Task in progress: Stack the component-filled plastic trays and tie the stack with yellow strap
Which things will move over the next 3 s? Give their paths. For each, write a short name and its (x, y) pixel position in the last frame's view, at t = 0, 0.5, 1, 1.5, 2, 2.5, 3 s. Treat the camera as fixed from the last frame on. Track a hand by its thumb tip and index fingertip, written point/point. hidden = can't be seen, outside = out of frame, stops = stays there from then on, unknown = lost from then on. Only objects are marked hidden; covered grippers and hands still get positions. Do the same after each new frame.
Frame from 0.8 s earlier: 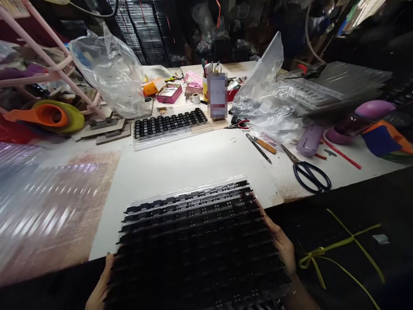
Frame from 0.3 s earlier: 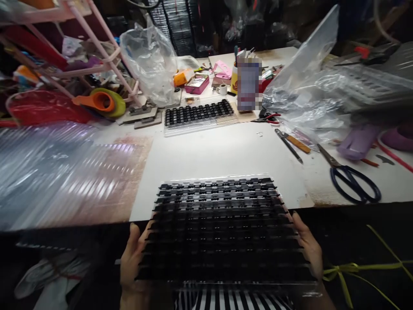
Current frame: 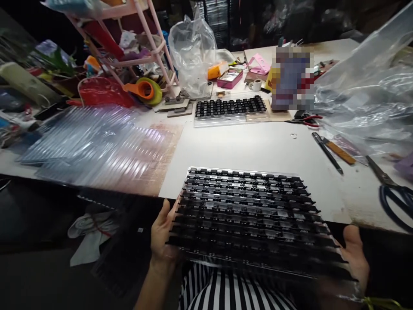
clear plastic tray of black components: (250, 217) (252, 213) (247, 201) (247, 186) (252, 186) (247, 183) (251, 185)
left hand: (172, 200)/(188, 188) (174, 200)/(189, 187) (173, 197)/(190, 183) (172, 186)/(183, 171) (177, 194)/(183, 176) (184, 206)/(183, 186) (185, 204)/(186, 184)
right hand: (346, 223)/(311, 212) (347, 216)/(320, 213) (321, 213)/(320, 207) (339, 201)/(316, 190) (342, 220)/(331, 203) (327, 220)/(325, 204) (330, 217)/(326, 202)

